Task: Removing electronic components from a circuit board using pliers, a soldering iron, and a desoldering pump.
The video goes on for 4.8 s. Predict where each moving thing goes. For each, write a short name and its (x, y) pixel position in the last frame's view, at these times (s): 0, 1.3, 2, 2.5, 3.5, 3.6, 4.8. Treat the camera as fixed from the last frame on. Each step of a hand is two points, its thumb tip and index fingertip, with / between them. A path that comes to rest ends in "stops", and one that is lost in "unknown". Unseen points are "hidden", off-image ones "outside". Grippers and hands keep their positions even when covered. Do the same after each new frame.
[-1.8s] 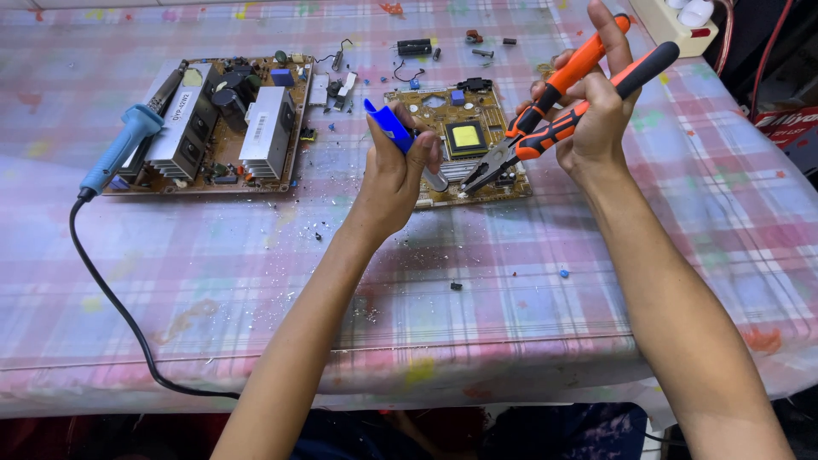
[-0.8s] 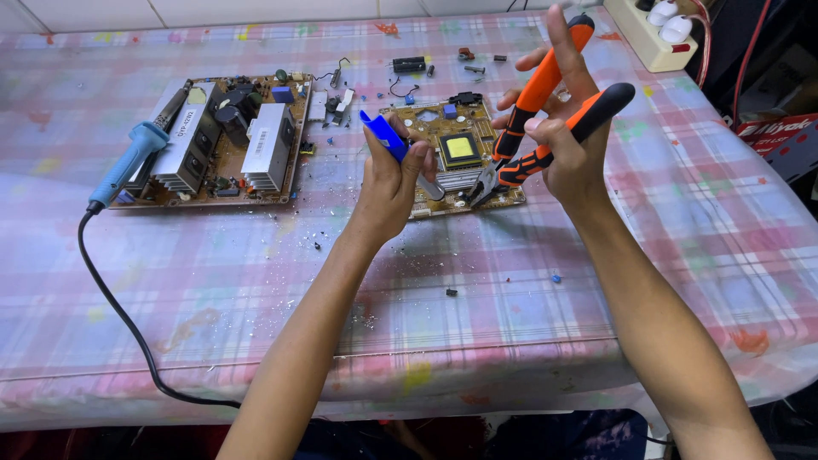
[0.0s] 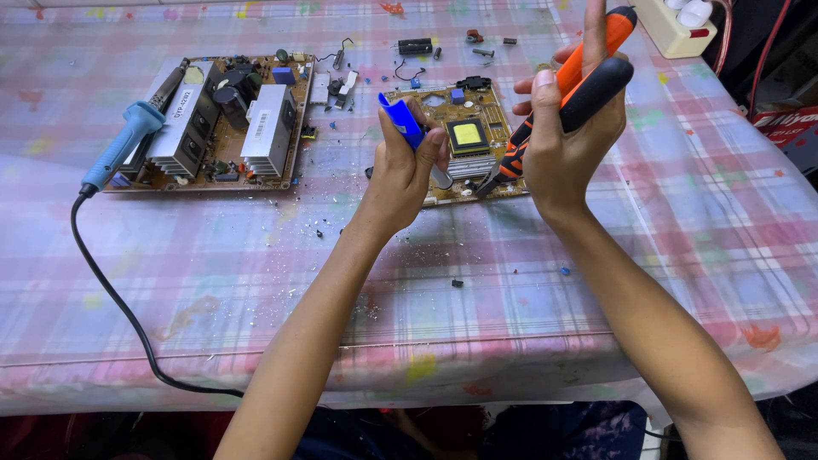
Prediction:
orange and black pliers: (550, 118) (511, 96) (567, 110) (564, 108) (551, 104) (546, 102) (577, 105)
blue and silver desoldering pump: (414, 138) (407, 139) (429, 148) (425, 141) (423, 137) (423, 138) (415, 138)
left hand: (434, 127)/(434, 129) (428, 124)/(416, 121) (450, 142)/(435, 138) (444, 135)/(429, 130) (442, 131)/(429, 125) (446, 135)/(433, 124) (435, 128)/(425, 121)
right hand: (547, 70)/(600, 6) (474, 85)/(492, 32) (559, 90)/(567, 19) (535, 129)/(548, 8) (546, 130)/outside (535, 132)/(543, 4) (592, 85)/(602, 5)

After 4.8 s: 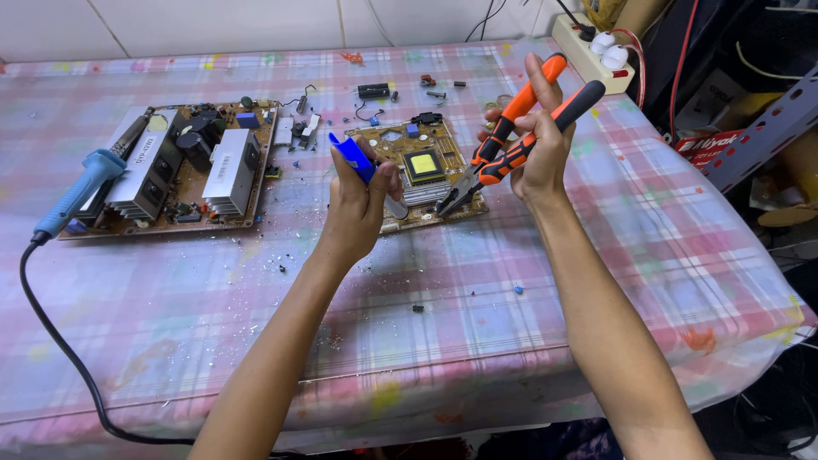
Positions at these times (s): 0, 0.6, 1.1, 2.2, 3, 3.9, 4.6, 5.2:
orange and black pliers: (514, 141) (487, 145) (489, 147) (503, 150) (503, 136) (497, 143) (497, 135) (477, 140)
left hand: (386, 164)/(377, 159) (394, 166)/(390, 164) (392, 163)/(392, 165) (393, 169)/(383, 144) (384, 161)/(386, 158) (381, 162)/(373, 140) (374, 157)/(366, 153) (377, 160)/(375, 153)
right hand: (523, 123)/(525, 58) (470, 133)/(495, 64) (474, 124)/(492, 65) (509, 105)/(552, 65) (506, 80)/(509, 61) (493, 123)/(490, 76) (493, 121)/(489, 63) (446, 145)/(465, 78)

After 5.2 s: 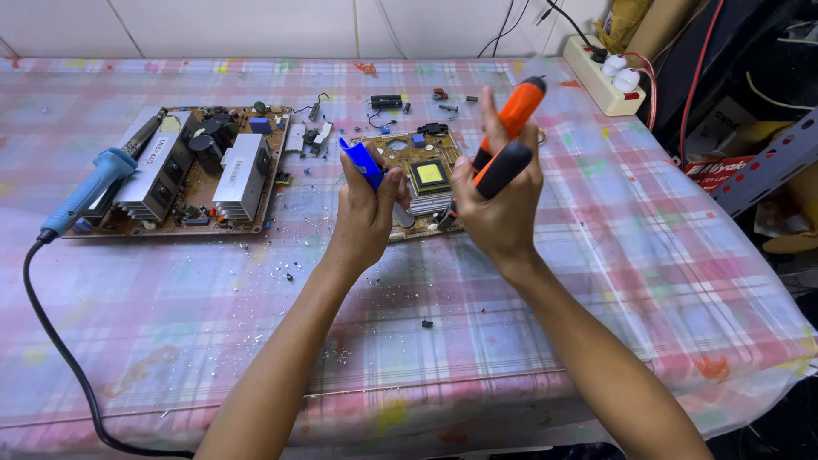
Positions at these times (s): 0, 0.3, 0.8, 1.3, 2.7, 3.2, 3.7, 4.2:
orange and black pliers: (496, 156) (461, 167) (517, 157) (524, 160) (512, 159) (510, 161) (505, 160) (518, 160)
right hand: (463, 159)/(487, 94) (429, 180)/(434, 117) (519, 134)/(528, 88) (526, 130)/(535, 98) (508, 146)/(501, 89) (504, 133)/(517, 92) (484, 140)/(490, 102) (521, 127)/(537, 90)

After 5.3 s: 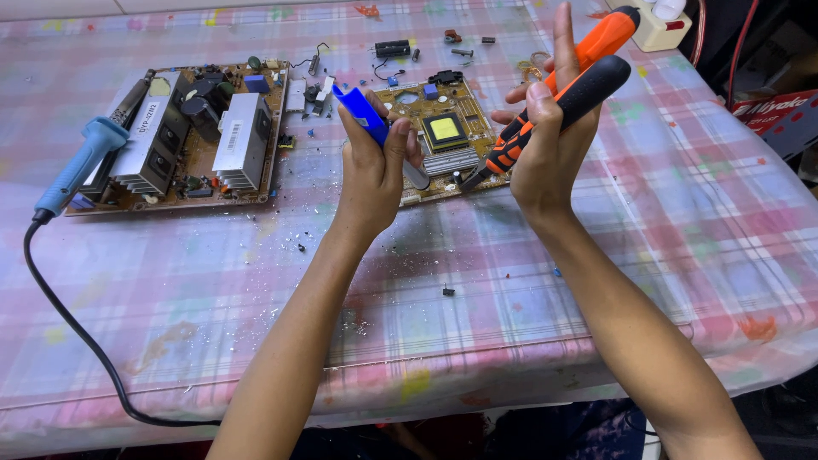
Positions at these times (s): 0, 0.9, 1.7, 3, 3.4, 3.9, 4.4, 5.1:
orange and black pliers: (543, 110) (529, 97) (543, 101) (547, 91) (516, 95) (537, 89) (527, 88) (492, 94)
left hand: (400, 119)/(392, 117) (392, 121)/(384, 111) (388, 115)/(376, 108) (383, 111)/(370, 100) (383, 112)/(375, 101) (388, 115)/(380, 105) (387, 113)/(382, 105) (394, 116)/(389, 108)
right hand: (536, 93)/(567, 13) (478, 115)/(477, 73) (515, 116)/(490, 52) (590, 61)/(535, 76) (524, 95)/(473, 85) (582, 59)/(534, 50) (568, 72)/(526, 53) (500, 139)/(446, 131)

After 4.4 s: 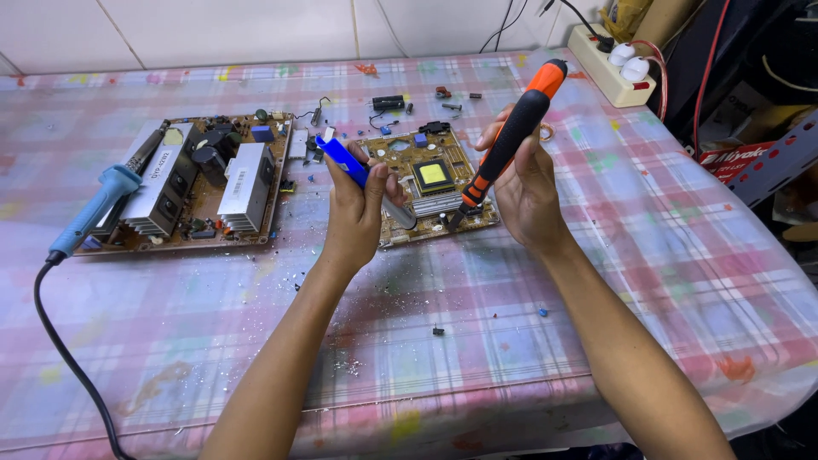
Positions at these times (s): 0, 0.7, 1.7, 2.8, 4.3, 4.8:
orange and black pliers: (504, 148) (470, 156) (491, 150) (480, 149) (499, 143) (510, 154)
right hand: (537, 137)/(501, 118) (477, 195)/(432, 184) (534, 111)/(490, 125) (480, 144)/(456, 148) (493, 107)/(492, 122) (515, 111)/(495, 132)

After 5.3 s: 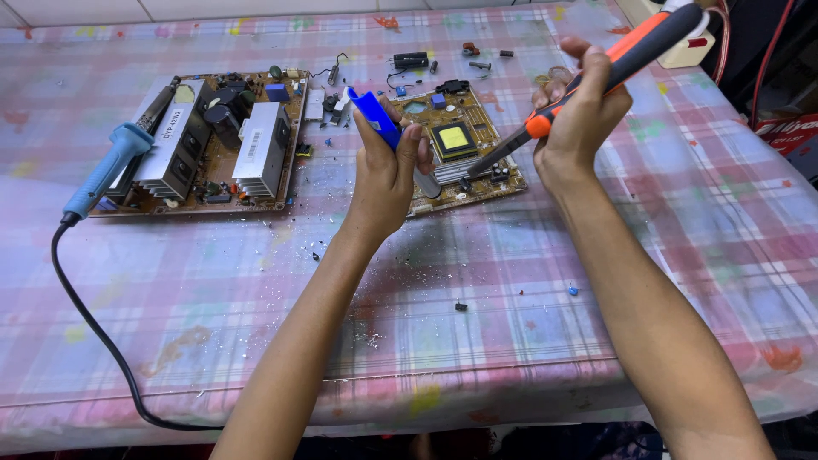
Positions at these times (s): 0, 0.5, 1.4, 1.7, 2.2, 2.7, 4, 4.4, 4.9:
orange and black pliers: (573, 102) (555, 100) (528, 100) (537, 105) (517, 104) (519, 109) (555, 113) (535, 109) (542, 113)
left hand: (412, 124)/(407, 123) (407, 126)/(402, 114) (400, 123)/(393, 115) (401, 123)/(392, 110) (397, 125)/(392, 113) (400, 122)/(389, 108) (403, 125)/(386, 103) (405, 122)/(395, 110) (406, 120)/(394, 108)
right hand: (592, 52)/(563, 53) (582, 77)/(540, 54) (488, 109)/(484, 116) (542, 76)/(507, 86) (502, 128)/(475, 97) (484, 116)/(482, 119) (589, 59)/(566, 75) (500, 96)/(483, 90) (532, 84)/(513, 76)

